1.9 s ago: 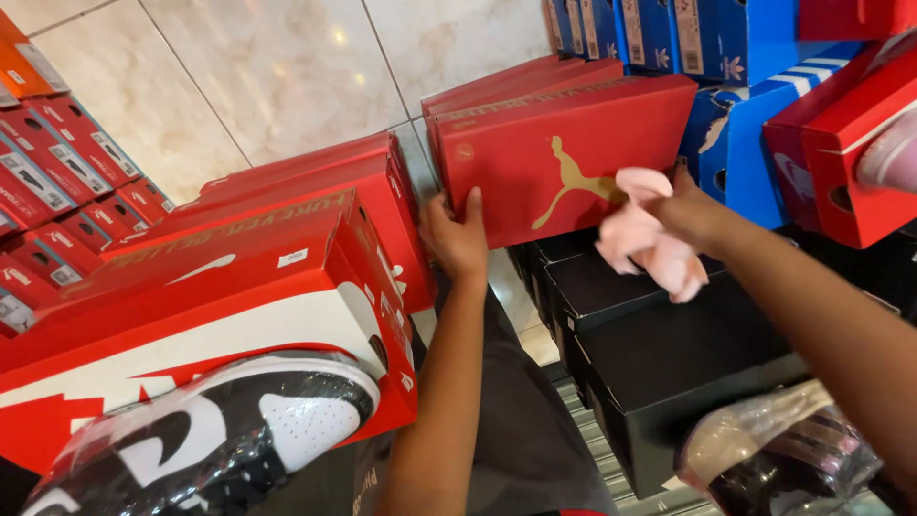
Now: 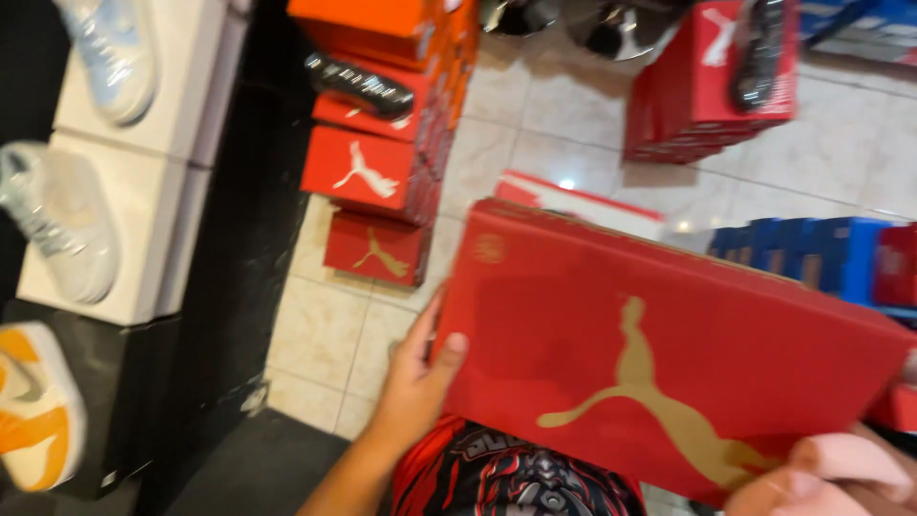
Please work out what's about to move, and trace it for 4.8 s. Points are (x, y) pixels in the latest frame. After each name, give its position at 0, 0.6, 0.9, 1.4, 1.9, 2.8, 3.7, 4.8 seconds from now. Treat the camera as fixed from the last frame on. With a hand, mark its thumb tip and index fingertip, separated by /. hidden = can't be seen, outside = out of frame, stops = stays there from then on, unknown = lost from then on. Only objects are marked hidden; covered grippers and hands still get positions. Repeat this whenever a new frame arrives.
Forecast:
red Puma shoebox with gold logo: (666, 358) (362, 276) (366, 245) (355, 237) stops
pink cloth: (838, 480) (410, 315) (404, 274) (405, 275) (513, 403) (582, 313) (575, 295) (438, 238)
red and white Nike shoebox: (580, 205) (580, 205) (580, 205) (580, 205) (580, 205) (549, 229) (546, 213) (380, 137)
black and white plastic-wrapped sneaker: (571, 236) (571, 236) (571, 236) (571, 236) (571, 236) (563, 234) (563, 213) (382, 135)
left hand: (462, 336)/(451, 281) (309, 271)/(302, 266) (327, 246)/(319, 241) (312, 246)/(296, 239) (397, 279)/(406, 269) (508, 205)/(483, 200) (505, 184)/(490, 176) (317, 104)/(313, 106)
right hand: (801, 466)/(760, 405) (409, 305)/(422, 293) (406, 263)/(417, 258) (408, 271)/(425, 263) (526, 409)/(551, 367) (597, 298)/(624, 267) (582, 281)/(607, 260) (443, 228)/(462, 205)

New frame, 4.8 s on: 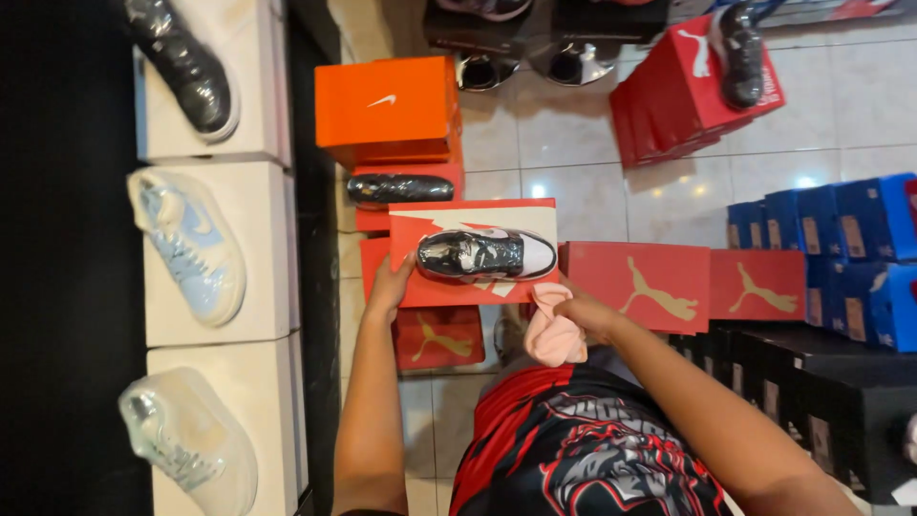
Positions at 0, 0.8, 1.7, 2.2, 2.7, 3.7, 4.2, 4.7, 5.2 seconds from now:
pink cloth: (552, 327) (476, 312) (686, 321) (733, 306) (754, 285) (874, 283) (784, 339) (692, 286) (691, 239)
red and white Nike shoebox: (473, 254) (408, 260) (401, 270) stops
black and white plastic-wrapped sneaker: (484, 255) (414, 258) (416, 269) stops
red Puma shoebox with gold logo: (755, 284) (755, 284) (755, 284) (755, 284) (723, 274) (816, 241) (700, 285) (656, 289) (660, 290)
left hand: (420, 250)/(401, 247) (362, 265)/(357, 263) (573, 281)/(573, 267) (730, 281)/(699, 280) (676, 272)/(647, 274) (762, 224)/(727, 229) (625, 277)/(596, 263) (591, 269)/(566, 252) (592, 277)/(566, 262)
right hand: (559, 318)/(557, 285) (467, 296)/(474, 263) (709, 308)/(697, 303) (753, 293)/(760, 299) (767, 269)/(787, 272) (873, 252)/(864, 253) (770, 309)/(767, 286) (632, 306)/(660, 272) (647, 235)/(657, 241)

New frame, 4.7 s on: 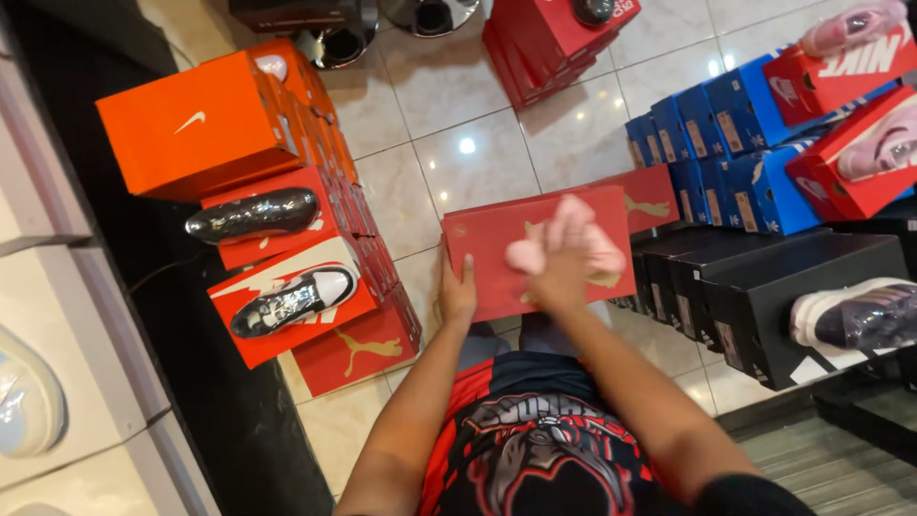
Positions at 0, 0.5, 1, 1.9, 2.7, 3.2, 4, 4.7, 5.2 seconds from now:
pink cloth: (570, 241) (566, 188) (587, 177) (622, 249) (516, 326) (447, 288) (437, 288) (564, 190) (589, 280)
red Puma shoebox with gold logo: (537, 254) (543, 252) (545, 247) (534, 247) (541, 247) (539, 248) (547, 246) (554, 246) (610, 257)
left hand: (469, 250)/(445, 236) (475, 256)/(450, 246) (472, 252)/(448, 242) (467, 249)/(444, 239) (490, 336)/(484, 293) (457, 293)/(458, 287) (444, 276)/(438, 277) (567, 180)/(556, 181) (591, 291)/(585, 267)
right hand: (519, 277)/(537, 235) (519, 197)/(537, 197) (541, 192)/(558, 188) (608, 239)/(614, 238) (511, 318)/(496, 320) (546, 280)/(570, 216) (568, 252)/(592, 200) (587, 218)/(624, 167) (669, 267)/(646, 266)

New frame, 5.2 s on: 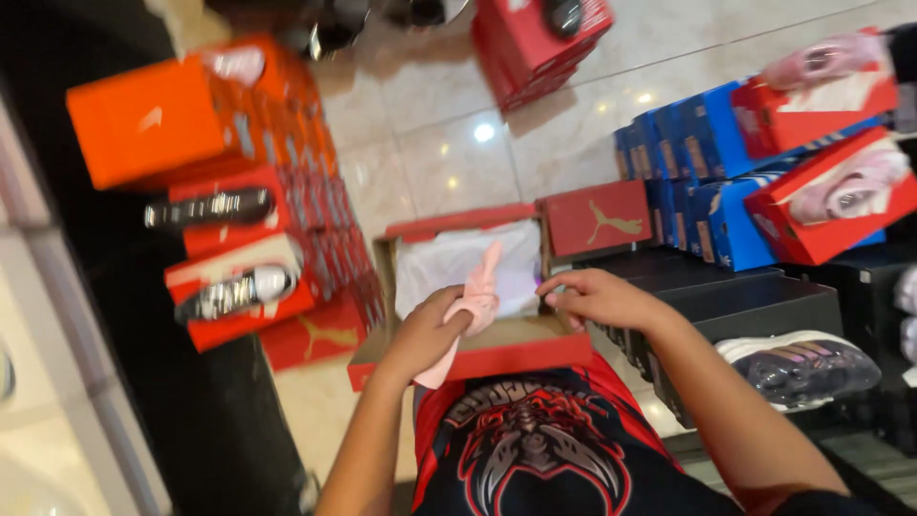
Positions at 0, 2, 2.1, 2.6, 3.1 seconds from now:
pink cloth: (470, 308) (610, 317) (587, 302) (570, 295) (476, 399)
red Puma shoebox with gold logo: (470, 294) (465, 278) (467, 274) (469, 269) (339, 389)
left hand: (465, 321)/(473, 294) (382, 279)/(384, 284) (389, 269)/(386, 284) (391, 262)/(387, 256) (276, 390)/(281, 383)
right hand: (554, 302)/(539, 297) (561, 294)/(578, 259) (542, 272)/(566, 247) (536, 253)/(539, 249) (434, 373)/(440, 332)

